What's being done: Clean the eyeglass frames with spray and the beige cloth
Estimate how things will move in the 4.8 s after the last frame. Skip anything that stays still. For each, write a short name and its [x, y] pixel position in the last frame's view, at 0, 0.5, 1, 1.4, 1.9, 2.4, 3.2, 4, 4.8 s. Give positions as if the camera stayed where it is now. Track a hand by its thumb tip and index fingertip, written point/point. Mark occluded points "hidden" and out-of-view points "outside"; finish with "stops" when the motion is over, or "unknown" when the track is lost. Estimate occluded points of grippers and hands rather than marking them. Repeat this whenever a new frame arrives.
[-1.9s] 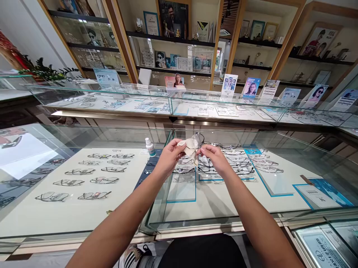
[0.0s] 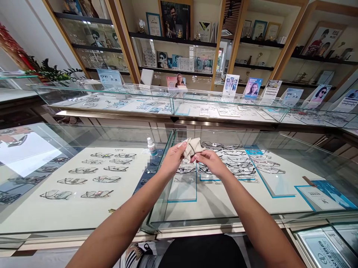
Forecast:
beige cleaning cloth: [193, 147] [193, 145] [192, 146] [193, 146] [192, 146] [193, 146] [191, 147] [191, 145] [198, 162]
black half-rim eyeglasses: [193, 152] [194, 151] [194, 152] [194, 152] [194, 151] [194, 152] [192, 154] [198, 150] [199, 148]
left hand: [189, 143]/[193, 149] [196, 151]/[194, 146] [190, 145]/[192, 148] [193, 148]/[192, 149] [195, 151]/[194, 149] [195, 152]/[194, 146] [190, 145]/[191, 147] [186, 141]/[193, 142] [199, 154]/[200, 163]
right hand: [194, 155]/[192, 162] [195, 155]/[194, 161] [195, 155]/[193, 161] [194, 156]/[193, 163] [195, 155]/[193, 163] [196, 154]/[194, 162] [192, 157]/[190, 164] [203, 148]/[199, 154] [201, 147]/[198, 152]

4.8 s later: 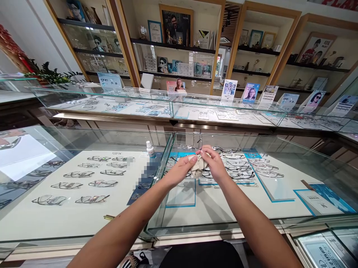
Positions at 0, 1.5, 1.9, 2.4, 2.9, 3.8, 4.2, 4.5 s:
beige cleaning cloth: [197, 165] [196, 162] [196, 165] [197, 166] [191, 162] [201, 205] stops
black half-rim eyeglasses: [199, 151] [200, 152] [199, 151] [199, 152] [216, 140] [203, 151] [199, 153] [196, 150]
left hand: [198, 157]/[199, 166] [200, 164]/[203, 158] [196, 155]/[200, 154] [197, 154]/[200, 158] [190, 151]/[191, 154] [195, 158]/[185, 141] [197, 160]/[191, 146] [193, 157]/[186, 144]
right hand: [201, 151]/[197, 156] [200, 151]/[196, 154] [198, 153]/[195, 156] [197, 153]/[195, 157] [217, 142]/[213, 144] [208, 150]/[206, 158] [206, 154]/[205, 162] [204, 154]/[205, 151]

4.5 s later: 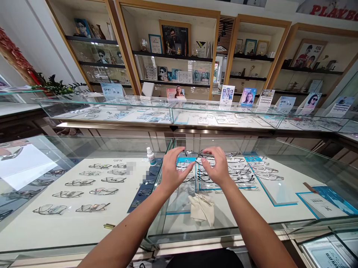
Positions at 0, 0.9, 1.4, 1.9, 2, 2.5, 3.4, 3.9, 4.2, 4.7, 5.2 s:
black half-rim eyeglasses: [195, 155] [195, 106] [196, 115] [196, 116] [197, 116] [198, 116] [199, 117] [200, 116] [200, 115] [198, 115] [196, 112]
left hand: [192, 161]/[185, 149] [185, 118]/[162, 94] [189, 125]/[172, 107] [190, 124]/[172, 106] [190, 124]/[173, 107] [191, 125]/[175, 108] [191, 126]/[176, 108] [191, 126]/[177, 108] [190, 125]/[176, 107] [190, 124]/[174, 106] [187, 122]/[169, 101]
right hand: [203, 159]/[203, 155] [211, 118]/[225, 100] [212, 124]/[220, 107] [211, 125]/[220, 109] [212, 125]/[220, 109] [213, 125]/[221, 109] [214, 124]/[221, 109] [215, 125]/[221, 108] [215, 124]/[226, 104] [214, 123]/[222, 108] [216, 118]/[223, 106]

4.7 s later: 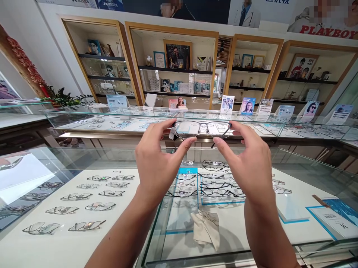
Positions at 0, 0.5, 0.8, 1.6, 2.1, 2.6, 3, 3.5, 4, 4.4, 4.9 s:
black half-rim eyeglasses: [202, 129] [201, 127] [199, 125] [199, 128] [201, 128] [202, 129] [201, 130] [199, 136] [199, 137] [201, 141] [200, 134]
left hand: [194, 138]/[179, 121] [192, 137]/[175, 117] [188, 136]/[171, 115] [190, 137]/[173, 117] [191, 138]/[172, 116] [192, 138]/[175, 115] [193, 137]/[181, 116] [197, 143]/[195, 123] [199, 145]/[196, 125] [200, 149]/[193, 123] [198, 140]/[195, 144]
right hand: [219, 137]/[226, 122] [221, 133]/[227, 119] [233, 126]/[227, 123] [233, 123]/[224, 136] [236, 122]/[226, 126] [239, 121]/[221, 127] [232, 124]/[223, 125] [212, 139]/[209, 141] [211, 140]/[209, 144] [207, 143]/[208, 148] [207, 137]/[204, 139]

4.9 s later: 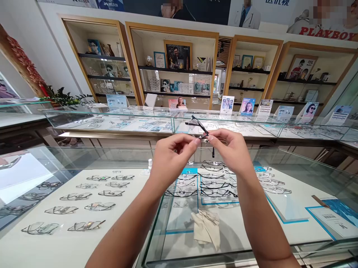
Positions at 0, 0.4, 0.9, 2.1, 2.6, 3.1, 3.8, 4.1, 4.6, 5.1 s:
black half-rim eyeglasses: [201, 134] [199, 133] [192, 147] [178, 153] hidden hidden hidden hidden hidden hidden
left hand: [199, 140]/[197, 143] [202, 138]/[200, 141] [190, 150]/[189, 153] [183, 167]/[185, 165] [185, 166]/[185, 163] unknown
right hand: [208, 137]/[206, 139] [201, 139]/[195, 138] [212, 136]/[210, 141] [208, 139]/[208, 145] [207, 139]/[207, 146] [206, 141]/[205, 147] [201, 167]/[202, 168] [203, 167]/[202, 169] [201, 168]/[201, 171] [199, 170]/[198, 172]

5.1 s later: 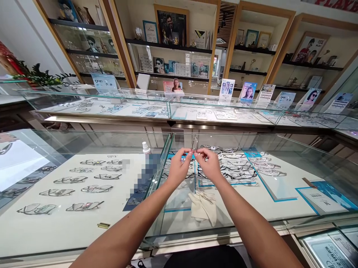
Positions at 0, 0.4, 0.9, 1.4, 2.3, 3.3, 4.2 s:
thin metal-frame eyeglasses: [194, 148] [194, 145] [193, 149] [192, 152] [194, 148] [206, 142] [200, 144]
small white spray bottle: [146, 150] [146, 150] [146, 150] [146, 150] [146, 150] [147, 148] [177, 154]
left hand: [192, 152]/[193, 153] [188, 151]/[190, 153] [191, 152]/[191, 153] [184, 147]/[184, 149] [193, 152]/[194, 153] [155, 152]/[147, 144] [170, 139]/[181, 156]
right hand: [195, 154]/[195, 155] [208, 147]/[206, 144] [197, 155]/[192, 151] [203, 152]/[200, 156] [193, 155]/[190, 151] [202, 147]/[200, 144] [198, 149]/[196, 149]

